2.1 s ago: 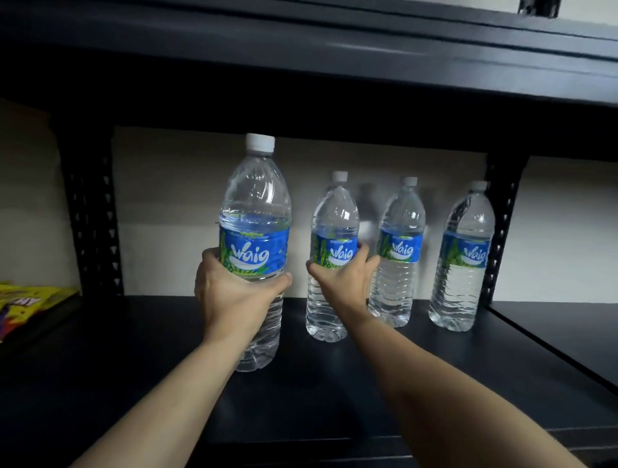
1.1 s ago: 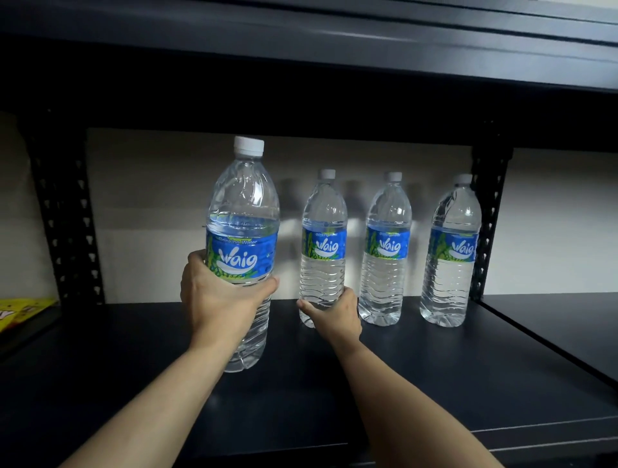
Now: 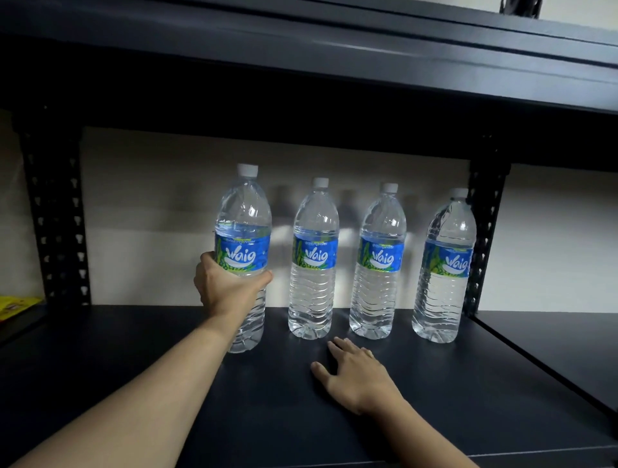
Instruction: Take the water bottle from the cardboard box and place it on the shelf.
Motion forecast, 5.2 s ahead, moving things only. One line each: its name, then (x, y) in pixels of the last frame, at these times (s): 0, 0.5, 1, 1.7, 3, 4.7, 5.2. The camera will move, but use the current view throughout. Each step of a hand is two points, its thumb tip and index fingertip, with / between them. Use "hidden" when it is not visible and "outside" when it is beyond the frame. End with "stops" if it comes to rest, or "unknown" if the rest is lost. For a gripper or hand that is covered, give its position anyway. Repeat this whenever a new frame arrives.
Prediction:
left hand: (272, 274)/(229, 262) (268, 307)/(222, 278) (267, 316)/(227, 295) (269, 323)/(232, 310) (252, 343)/(217, 313) unknown
right hand: (313, 360)/(329, 336) (313, 361)/(331, 337) (313, 359)/(334, 337) (316, 355)/(338, 335) (317, 357)/(337, 349) outside outside

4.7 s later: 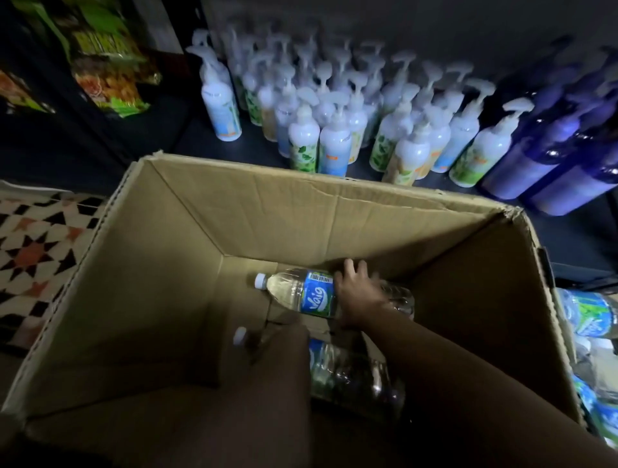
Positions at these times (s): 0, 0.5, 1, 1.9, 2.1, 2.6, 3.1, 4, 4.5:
clear water bottle with blue label: (333, 294) (328, 316) (335, 322) hidden hidden hidden outside outside outside
clear water bottle with blue label: hidden (278, 336) (252, 331) hidden hidden hidden hidden hidden hidden
right hand: (338, 316)/(342, 275) (317, 343)/(334, 295) (325, 347)/(336, 302) unknown

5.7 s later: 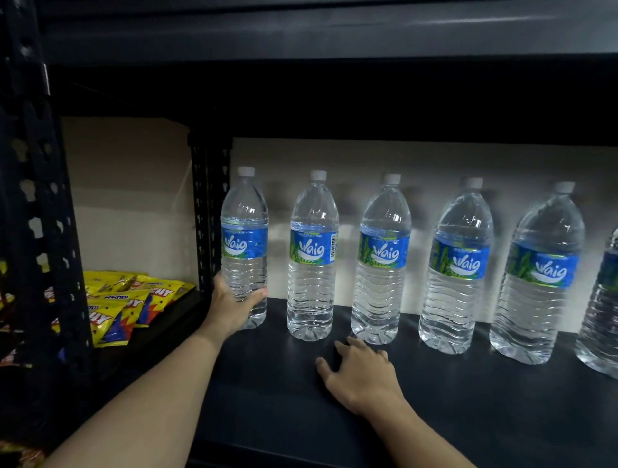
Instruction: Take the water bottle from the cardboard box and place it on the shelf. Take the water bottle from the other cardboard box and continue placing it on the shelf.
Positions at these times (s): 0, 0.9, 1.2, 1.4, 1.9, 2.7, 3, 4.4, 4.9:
left hand: (266, 292)/(228, 271) (265, 318)/(238, 279) (265, 317)/(237, 281) (265, 317)/(233, 280) (265, 316)/(240, 281) (263, 389)/(247, 364) outside unknown
right hand: (319, 357)/(334, 348) (310, 352)/(332, 350) (299, 322)/(331, 328) (297, 319)/(331, 323) (305, 348)/(330, 332) (375, 402)/(377, 383) outside/(410, 443) unknown

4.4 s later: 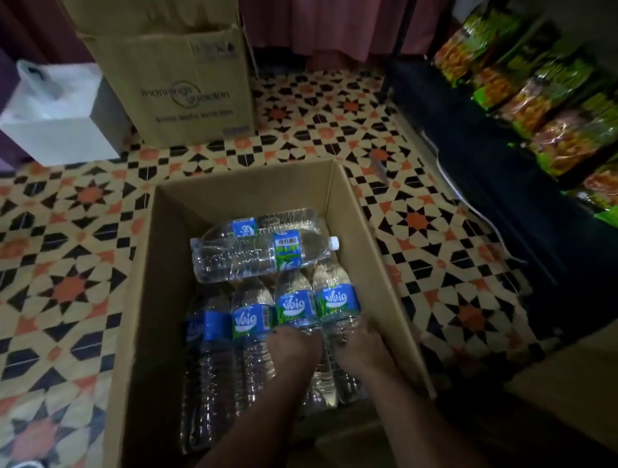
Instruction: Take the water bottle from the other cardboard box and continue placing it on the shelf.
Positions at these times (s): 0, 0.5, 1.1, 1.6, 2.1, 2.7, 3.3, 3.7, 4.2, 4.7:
clear water bottle with blue label: (340, 323) (342, 323) (339, 323) (335, 326) (336, 329) (348, 296) hidden hidden hidden hidden
clear water bottle with blue label: (301, 333) (303, 333) (283, 353) (284, 350) (267, 357) (260, 274) hidden hidden hidden hidden
left hand: (316, 330)/(292, 338) (309, 332)/(270, 319) (310, 348)/(269, 331) (318, 344)/(275, 342) (298, 361)/(256, 337) (298, 308)/(236, 270) unknown
right hand: (331, 330)/(359, 323) (331, 333)/(361, 328) (329, 327)/(360, 318) (315, 340)/(354, 323) (304, 345)/(332, 335) (325, 323)/(372, 283) unknown

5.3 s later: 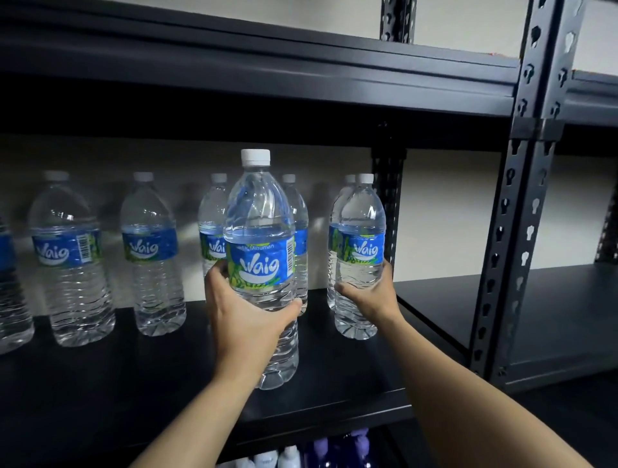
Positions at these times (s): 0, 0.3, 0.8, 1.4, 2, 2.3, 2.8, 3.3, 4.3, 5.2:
clear water bottle with blue label: (262, 270) (256, 274) (296, 261) stops
left hand: (301, 303)/(237, 261) (294, 304)/(232, 265) (323, 287)/(270, 252) (325, 305)/(273, 274) (319, 320)/(269, 289) (319, 324)/(282, 299) (323, 324)/(287, 302) (324, 324)/(284, 301) (195, 413)/(194, 403) unknown
right hand: (337, 291)/(367, 261) (336, 295)/(362, 268) (358, 340)/(378, 324) (358, 343)/(378, 321) (357, 342)/(377, 321) (359, 342)/(375, 320) (359, 342)/(375, 319) (359, 340)/(378, 319) (321, 384)/(319, 371) unknown

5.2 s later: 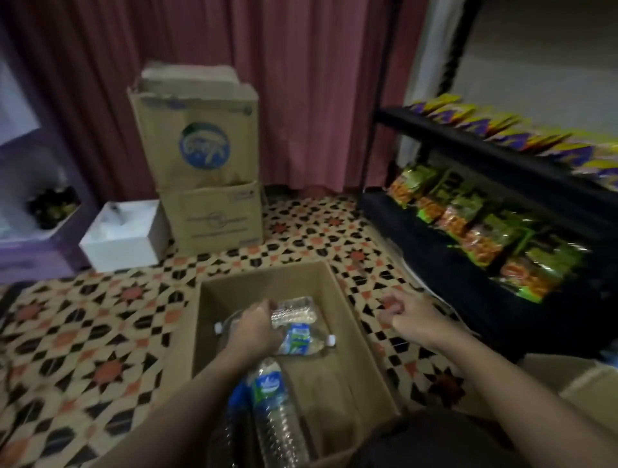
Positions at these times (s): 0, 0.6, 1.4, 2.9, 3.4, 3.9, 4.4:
clear water bottle with blue label: (276, 410) (276, 410) (301, 408) outside hidden hidden hidden
clear water bottle with blue label: (238, 420) (234, 417) (249, 414) outside hidden hidden hidden
left hand: (284, 329)/(275, 313) (246, 402)/(230, 408) (271, 406)/(258, 415) outside unknown
right hand: (375, 312)/(377, 301) (271, 409)/(287, 383) (294, 428)/(311, 386) outside unknown

